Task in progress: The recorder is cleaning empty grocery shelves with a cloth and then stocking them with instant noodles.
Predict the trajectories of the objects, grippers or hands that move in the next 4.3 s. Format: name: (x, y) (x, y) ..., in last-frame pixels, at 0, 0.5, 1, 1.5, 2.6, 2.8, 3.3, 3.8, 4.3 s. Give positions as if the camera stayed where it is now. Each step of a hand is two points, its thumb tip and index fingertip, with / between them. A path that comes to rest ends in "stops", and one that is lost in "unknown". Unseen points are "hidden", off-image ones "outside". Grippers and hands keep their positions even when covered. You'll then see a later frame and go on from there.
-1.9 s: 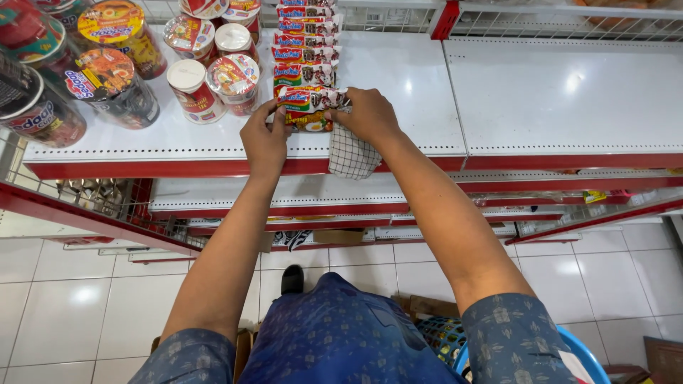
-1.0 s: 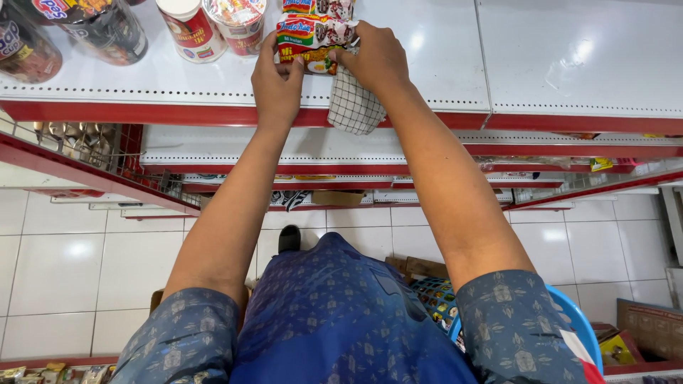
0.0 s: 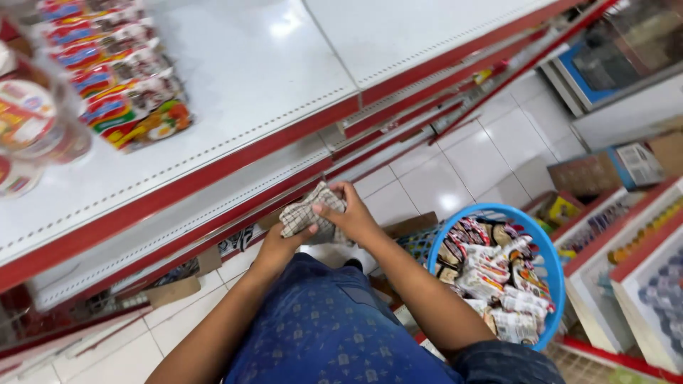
checkered cloth: (312, 213) (423, 276) (518, 324) (563, 366) (496, 272) (469, 282) (474, 219) (411, 294) (412, 250)
Indomie noodle packet: hidden hidden hidden (520, 305) (471, 299) (446, 259) (410, 246) (381, 225) (368, 222)
left hand: (316, 232)/(315, 218) (433, 270)/(423, 259) (531, 309)/(513, 287) (532, 337)/(520, 317) (487, 242)/(495, 270) (438, 227)/(457, 256) (426, 235)/(443, 241) (389, 203)/(408, 211) (339, 214)/(358, 215)
right hand: (316, 207)/(330, 189) (432, 281)/(422, 277) (519, 331)/(508, 322) (569, 370)/(562, 373) (501, 298)/(509, 265) (475, 302)/(472, 272) (464, 237)/(462, 216) (430, 287)/(421, 282) (397, 224)/(391, 206)

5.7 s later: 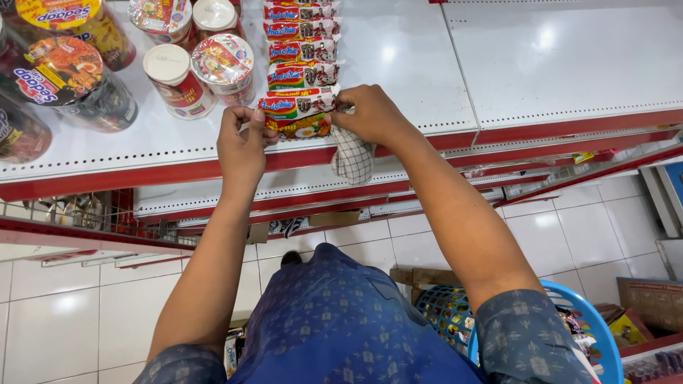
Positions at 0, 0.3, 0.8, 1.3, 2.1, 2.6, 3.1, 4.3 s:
checkered cloth: (353, 156) (353, 157) (357, 160) (375, 169) (488, 299) outside outside (542, 242)
Indomie noodle packet: (601, 351) (601, 351) (601, 351) (601, 351) (601, 351) (601, 351) (601, 337) (458, 269)
left hand: (258, 110)/(258, 116) (288, 124)/(263, 100) (290, 126)/(266, 104) (302, 162)/(278, 149) (497, 289)/(486, 279) (599, 380)/(598, 361) (632, 358)/(614, 337) (487, 248)/(503, 251)
right hand: (329, 121)/(334, 112) (332, 118)/(333, 107) (338, 123)/(337, 110) (365, 130)/(383, 121) (488, 311)/(487, 297) outside outside (529, 260)/(542, 236)

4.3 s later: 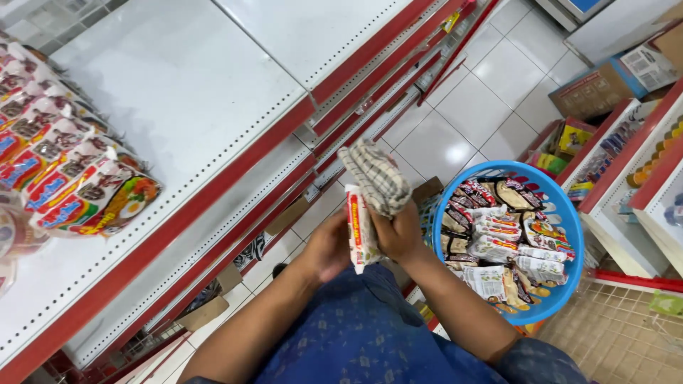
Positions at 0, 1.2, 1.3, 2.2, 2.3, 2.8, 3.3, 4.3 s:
checkered cloth: (376, 177) (214, 102) (196, 74) (152, 35) (153, 37) (154, 37) (157, 37) (419, 144)
Indomie noodle packet: (361, 228) (141, 59) (121, 38) (72, 22) (72, 22) (74, 23) (67, 15) hidden
left hand: (345, 209)/(370, 196) (128, 117)/(88, 95) (125, 89)/(61, 69) (155, 68)/(132, 55) (156, 70)/(131, 57) (139, 61)/(92, 29) (133, 37)/(90, 33) (406, 157)/(397, 110)
right hand: (375, 201)/(373, 171) (173, 71)/(171, 44) (154, 43)/(147, 15) outside outside (89, 3)/outside outside (438, 143)/(440, 137)

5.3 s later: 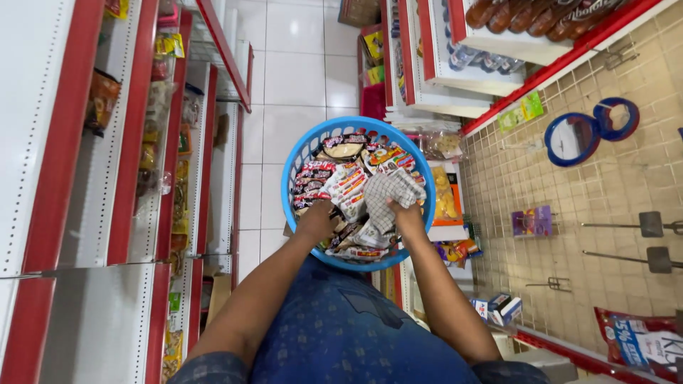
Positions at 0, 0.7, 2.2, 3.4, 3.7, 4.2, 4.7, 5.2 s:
checkered cloth: (391, 196) (409, 204) (266, 231) outside outside outside outside outside
Indomie noodle packet: (371, 235) (365, 219) (250, 184) outside outside outside outside outside
left hand: (338, 220)/(331, 208) (364, 226)/(357, 209) (227, 185)/(280, 181) outside outside outside outside outside
right hand: (388, 200)/(390, 194) (408, 213)/(408, 207) (267, 266)/(246, 240) outside outside outside outside outside

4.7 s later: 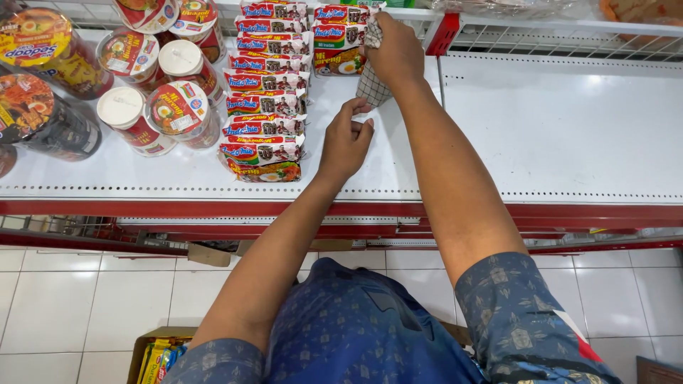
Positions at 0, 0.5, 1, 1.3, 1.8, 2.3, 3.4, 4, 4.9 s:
checkered cloth: (372, 77) (372, 71) (424, 157) (422, 259) outside outside outside outside outside
Indomie noodle packet: (340, 50) (340, 45) (353, 59) stops
Indomie noodle packet: outside outside outside outside outside outside outside outside (483, 302)
left hand: (370, 121)/(364, 100) (371, 119)/(363, 98) (411, 163)/(405, 141) (425, 254)/(425, 226) outside/(478, 364) outside outside outside (503, 303)/(524, 327)
right hand: (360, 50)/(375, 18) (361, 49)/(380, 13) (427, 143)/(453, 128) (428, 272)/(431, 252) outside outside outside outside outside/(540, 380)

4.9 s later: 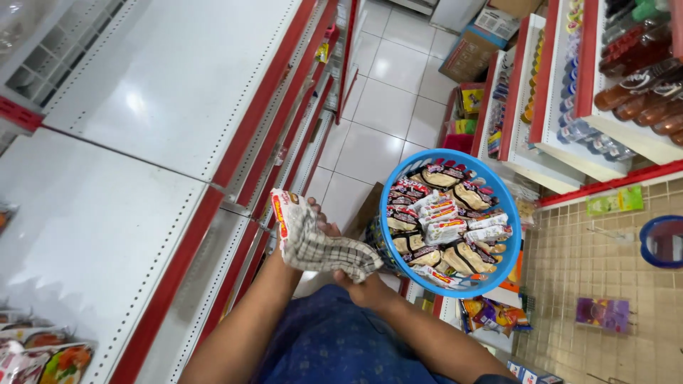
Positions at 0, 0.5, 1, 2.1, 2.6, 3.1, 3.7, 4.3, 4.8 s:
checkered cloth: (331, 250) (261, 239) (145, 175) (67, 173) (151, 149) (362, 204) (483, 235) (505, 246) (479, 223)
Indomie noodle packet: (288, 217) (241, 192) (100, 149) (14, 173) (39, 165) (39, 165) hidden hidden hidden
Indomie noodle packet: (446, 231) (446, 231) (446, 231) (446, 231) (446, 231) (446, 231) (443, 236) (441, 240) (469, 207)
left hand: (292, 204)/(311, 204) (162, 198)/(204, 177) (25, 194)/(45, 185) (58, 187)/(16, 191) (152, 169)/(106, 144) (351, 195)/(332, 169) (449, 212)/(439, 215) (439, 254)/(430, 239) (444, 186)/(482, 207)
right hand: (328, 269)/(329, 230) (243, 228)/(243, 180) (88, 162)/(86, 138) (0, 170)/outside (140, 133)/(175, 98) (382, 212)/(377, 193) (487, 237)/(480, 235) (508, 252)/(505, 245) (485, 234)/(476, 222)

